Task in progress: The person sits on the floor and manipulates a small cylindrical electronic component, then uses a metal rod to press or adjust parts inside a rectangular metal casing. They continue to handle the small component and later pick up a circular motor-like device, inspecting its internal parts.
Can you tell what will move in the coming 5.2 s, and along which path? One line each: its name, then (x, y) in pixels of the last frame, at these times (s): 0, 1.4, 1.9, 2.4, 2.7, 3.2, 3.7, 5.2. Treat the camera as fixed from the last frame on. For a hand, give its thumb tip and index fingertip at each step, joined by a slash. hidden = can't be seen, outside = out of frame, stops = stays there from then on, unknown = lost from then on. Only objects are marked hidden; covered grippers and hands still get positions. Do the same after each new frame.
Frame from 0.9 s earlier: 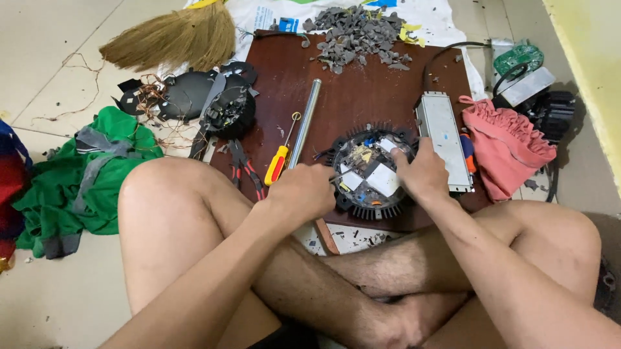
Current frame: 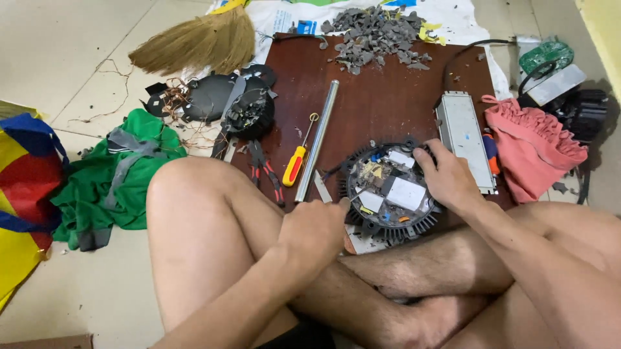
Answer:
thin metal prying rod: (354, 198) (354, 199) (364, 194) (368, 188) (362, 179) (349, 166) (347, 197) (354, 199)
left hand: (332, 229)/(337, 219) (324, 224)/(345, 207) (347, 227)/(352, 211) (363, 218)/(364, 197) (353, 205)/(357, 189) (332, 193)/(338, 182) (342, 208)/(346, 198) (343, 219)/(349, 211)
right hand: (416, 149)/(420, 147) (417, 147)/(420, 151) (422, 145)/(426, 146) (433, 149)/(437, 151) (429, 151)/(438, 147) (374, 174)/(382, 160) (419, 94)/(428, 97) (404, 144)/(418, 143)

